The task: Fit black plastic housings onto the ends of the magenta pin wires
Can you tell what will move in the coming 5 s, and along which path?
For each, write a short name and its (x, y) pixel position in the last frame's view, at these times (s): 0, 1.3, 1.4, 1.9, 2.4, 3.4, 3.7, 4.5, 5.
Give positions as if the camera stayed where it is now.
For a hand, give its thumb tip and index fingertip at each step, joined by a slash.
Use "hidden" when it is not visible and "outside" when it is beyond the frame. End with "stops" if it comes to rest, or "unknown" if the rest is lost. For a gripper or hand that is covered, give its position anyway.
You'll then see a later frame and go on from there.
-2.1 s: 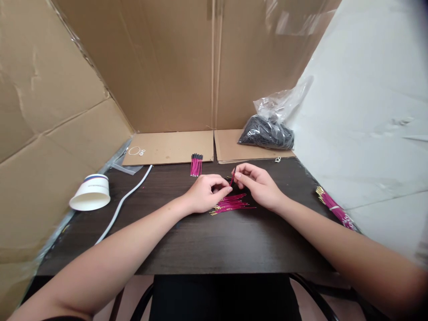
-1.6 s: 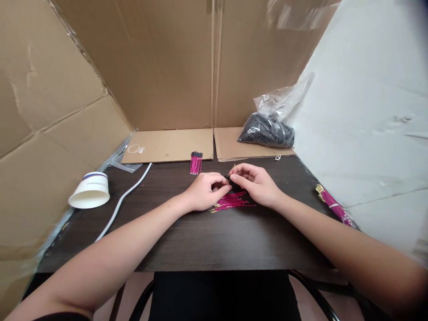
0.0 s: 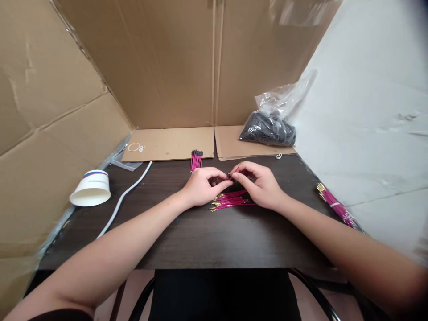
left hand: (229, 181)/(228, 183) (217, 173)/(218, 177) (218, 173)/(218, 178) (218, 173)/(218, 178) (220, 176)/(220, 180) stops

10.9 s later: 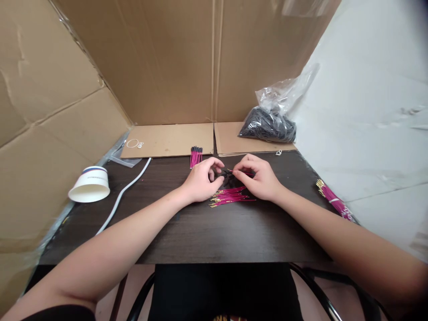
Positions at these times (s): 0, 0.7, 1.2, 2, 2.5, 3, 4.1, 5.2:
magenta pin wire: (231, 171) (230, 172) (230, 173) (233, 168) (201, 150) (200, 158) hidden hidden
black plastic housing: (225, 169) (227, 171) (228, 171) (238, 156) (204, 141) (201, 149) hidden hidden
left hand: (223, 179)/(224, 170) (227, 172)/(226, 173) (228, 174)/(227, 173) (231, 180)/(231, 183) (200, 160)/(199, 166) (196, 164)/(194, 166) (222, 176)/(225, 173) (222, 180)/(222, 180)

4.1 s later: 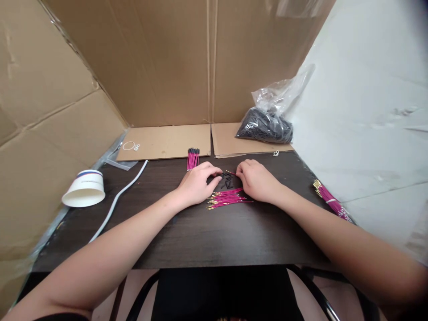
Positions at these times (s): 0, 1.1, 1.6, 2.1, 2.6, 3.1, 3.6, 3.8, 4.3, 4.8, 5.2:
magenta pin wire: (233, 174) (229, 176) (227, 177) (226, 174) (226, 175) (226, 175) (226, 176) (226, 179) (225, 179) (226, 176) (226, 175)
right hand: (239, 174)/(239, 177) (237, 178)/(234, 180) (234, 175)/(232, 178) (234, 173)/(231, 176) (233, 174)/(230, 177) (232, 175)/(229, 178) (232, 176)/(229, 179) (231, 178)/(229, 183) (230, 179)/(229, 182) (231, 176)/(231, 179) (231, 176)/(231, 179)

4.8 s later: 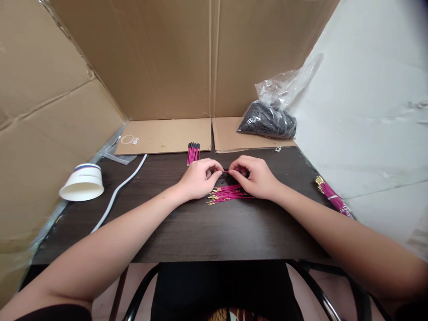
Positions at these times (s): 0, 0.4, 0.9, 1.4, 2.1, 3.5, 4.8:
magenta pin wire: (227, 171) (227, 170) (227, 170) (227, 170) (227, 171) (227, 170) (228, 161)
black plastic housing: (224, 170) (224, 170) (224, 170) (224, 170) (224, 171) (223, 169) (233, 150)
right hand: (231, 171)/(231, 175) (232, 171)/(231, 175) (232, 171)/(232, 175) (232, 171)/(232, 175) (232, 171)/(232, 175) (232, 170)/(233, 174) (231, 165)/(230, 164)

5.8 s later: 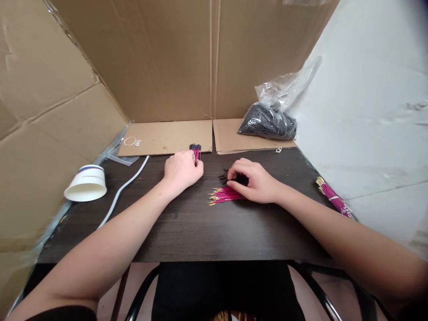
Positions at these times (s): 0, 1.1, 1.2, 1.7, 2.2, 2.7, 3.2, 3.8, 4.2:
magenta pin wire: hidden (227, 185) (228, 181) (230, 169) (229, 169) (227, 171) (227, 172) (234, 163) (235, 163)
black plastic housing: hidden hidden hidden (221, 167) (222, 168) (224, 170) (225, 172) (228, 157) (238, 150)
left hand: (196, 163)/(194, 167) (220, 177)/(221, 179) (219, 177)/(220, 178) (219, 168)/(219, 171) (220, 169)/(221, 172) (222, 171)/(223, 174) (223, 173)/(224, 176) (224, 178)/(225, 173) (229, 177)/(228, 178)
right hand: (230, 183)/(231, 183) (230, 184)/(232, 189) (231, 180)/(232, 185) (235, 168)/(232, 171) (234, 169)/(232, 172) (234, 172)/(230, 173) (234, 172)/(229, 175) (234, 165)/(236, 160) (235, 166)/(239, 154)

